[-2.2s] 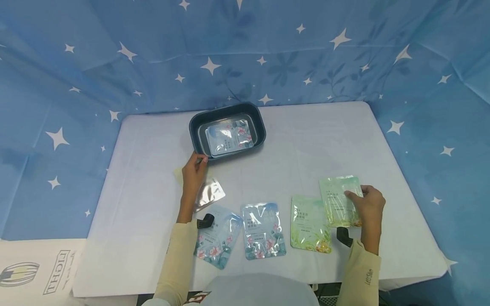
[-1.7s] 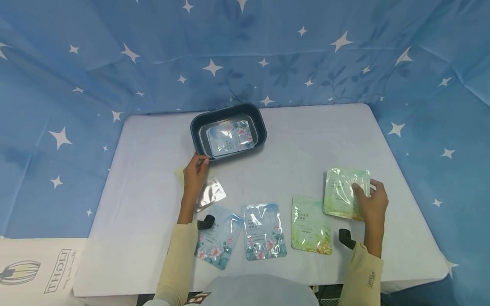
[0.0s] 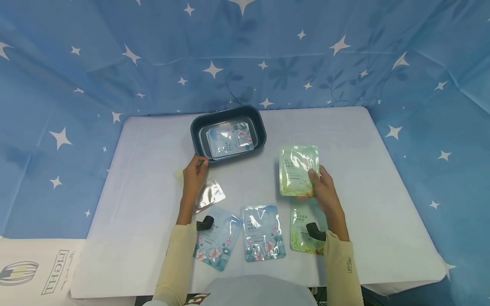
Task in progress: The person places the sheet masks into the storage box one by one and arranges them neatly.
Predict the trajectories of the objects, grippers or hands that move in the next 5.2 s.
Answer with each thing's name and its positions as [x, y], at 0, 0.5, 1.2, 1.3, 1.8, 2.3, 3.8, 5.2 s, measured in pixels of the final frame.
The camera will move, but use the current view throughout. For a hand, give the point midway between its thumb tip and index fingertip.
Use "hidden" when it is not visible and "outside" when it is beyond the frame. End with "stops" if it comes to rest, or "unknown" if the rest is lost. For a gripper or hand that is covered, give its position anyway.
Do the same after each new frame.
green sheet mask packet: [299, 171] [293, 158] [265, 140] [261, 140] [242, 141] [231, 142] stops
right hand: [314, 167] [303, 164] [282, 142] [277, 139] [257, 133] [252, 129] [290, 184] [304, 203]

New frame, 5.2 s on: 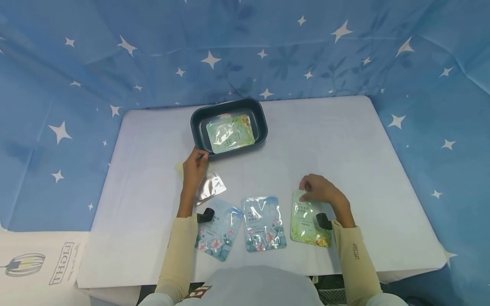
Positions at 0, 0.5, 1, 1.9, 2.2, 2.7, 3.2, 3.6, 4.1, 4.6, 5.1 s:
green sheet mask packet: [310, 218] [304, 207] [302, 198] [307, 187] [309, 173] [284, 145] [252, 132] [236, 131] [233, 135] stops
right hand: [305, 195] [313, 183] [319, 173] [320, 175] [324, 162] [303, 136] [269, 123] [253, 121] [251, 120] [249, 124] [253, 133]

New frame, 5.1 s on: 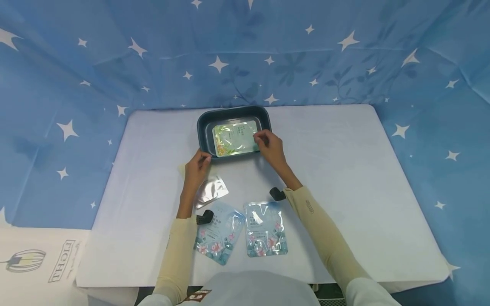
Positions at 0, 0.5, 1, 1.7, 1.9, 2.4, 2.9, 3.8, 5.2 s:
blue floral sheet mask packet: [266, 229] [266, 229] [266, 229] [266, 229] [265, 228] [265, 228] [265, 220] [267, 195] [271, 166]
right hand: [259, 137] [260, 164] [267, 190] [274, 210] [274, 211] [276, 207] [275, 196] [287, 172] [283, 155]

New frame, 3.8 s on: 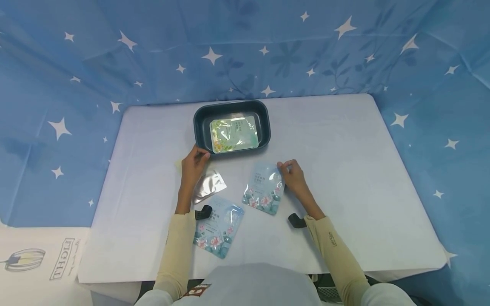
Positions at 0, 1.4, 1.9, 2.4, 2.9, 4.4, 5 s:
blue floral sheet mask packet: [265, 189] [268, 160] [257, 148] [248, 138] [240, 136] [233, 136] [233, 136]
right hand: [284, 165] [280, 149] [273, 144] [268, 137] [260, 137] [253, 138] [254, 150]

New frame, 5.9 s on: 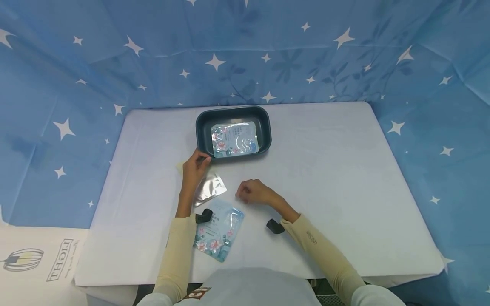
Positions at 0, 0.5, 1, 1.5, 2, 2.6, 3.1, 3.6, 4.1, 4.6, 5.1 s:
blue floral sheet mask packet: [219, 230] [219, 230] [219, 230] [218, 231] [219, 230] [223, 224] [230, 215] [240, 184] [244, 149] [239, 140] [235, 137]
right hand: [243, 197] [235, 209] [234, 214] [232, 217] [234, 218] [240, 214] [241, 207] [253, 178] [258, 148] [253, 139] [251, 136]

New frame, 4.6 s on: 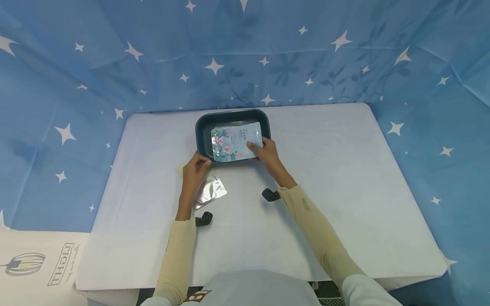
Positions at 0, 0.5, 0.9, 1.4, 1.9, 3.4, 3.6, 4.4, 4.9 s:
right hand: [252, 142] [251, 138] [253, 136] [244, 153] [229, 178] [220, 182] [220, 181] [233, 177] [227, 176]

